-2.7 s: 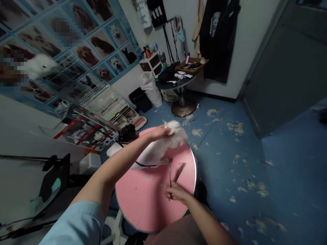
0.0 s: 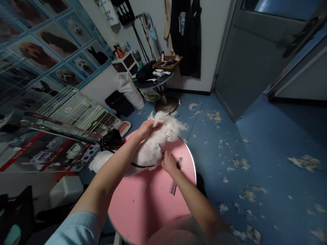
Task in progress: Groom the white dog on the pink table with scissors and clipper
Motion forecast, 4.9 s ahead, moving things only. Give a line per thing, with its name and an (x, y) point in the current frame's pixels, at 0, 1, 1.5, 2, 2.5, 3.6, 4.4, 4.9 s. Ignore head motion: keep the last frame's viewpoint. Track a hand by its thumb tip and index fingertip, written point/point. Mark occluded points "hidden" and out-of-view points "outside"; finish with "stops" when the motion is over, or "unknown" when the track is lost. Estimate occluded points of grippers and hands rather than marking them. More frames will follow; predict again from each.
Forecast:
white dog: (150, 147) (148, 149) (149, 148) (150, 142) (151, 139) (148, 138) (147, 140) (145, 139)
left hand: (159, 122)/(160, 124) (156, 120)/(156, 122) (151, 120)/(150, 122) (145, 122)/(144, 123) (144, 120)/(144, 122) (144, 119)/(145, 122) (144, 117)/(144, 121) (142, 117)/(143, 120)
right hand: (164, 161)/(163, 156) (163, 163)/(161, 160) (162, 163)/(160, 157) (160, 162)/(158, 159) (162, 156)/(160, 152) (161, 154)/(160, 145) (162, 155)/(160, 148) (163, 155)/(161, 152)

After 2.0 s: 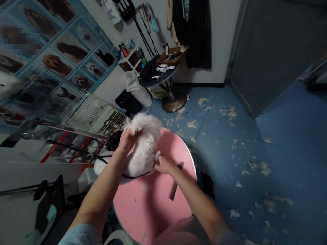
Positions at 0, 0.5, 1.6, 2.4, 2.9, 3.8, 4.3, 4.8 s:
metal grooming scissors: (155, 161) (160, 158) (155, 154) (160, 156) (158, 156) (160, 150) (155, 150) (158, 150)
left hand: (135, 129)/(136, 129) (134, 127)/(136, 128) (134, 125)/(137, 128) (133, 124)/(135, 128) (131, 123)/(135, 126) (128, 125)/(130, 126) (128, 126)/(130, 128) unknown
right hand: (157, 166)/(156, 162) (160, 160)/(159, 156) (158, 159)/(158, 149) (159, 160)/(158, 152) (161, 160)/(159, 156) (162, 154)/(159, 150) (158, 152)/(154, 148) (160, 150)/(157, 146)

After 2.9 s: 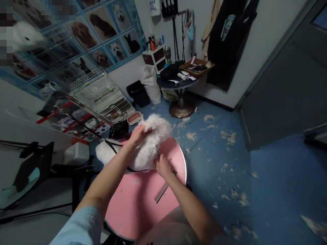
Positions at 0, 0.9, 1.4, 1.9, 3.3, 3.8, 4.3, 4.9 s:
metal grooming scissors: (156, 159) (159, 154) (154, 152) (158, 153) hidden (157, 160) (152, 158) (155, 158)
right hand: (158, 163)/(158, 159) (160, 158)/(158, 153) (157, 155)/(154, 149) (159, 154)/(158, 149) unknown

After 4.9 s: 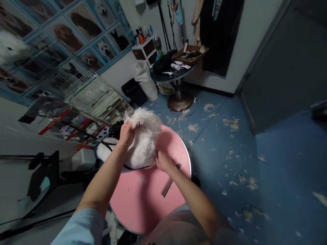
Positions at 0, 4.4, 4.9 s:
white dog: (139, 144) (137, 144) (119, 142)
black and white clipper: hidden (171, 103) (162, 124)
left hand: (134, 121)/(134, 124) (169, 138)/(164, 143) (135, 144)/(142, 145)
right hand: (158, 160)/(156, 153) (165, 102)/(169, 106) (163, 127)/(163, 130)

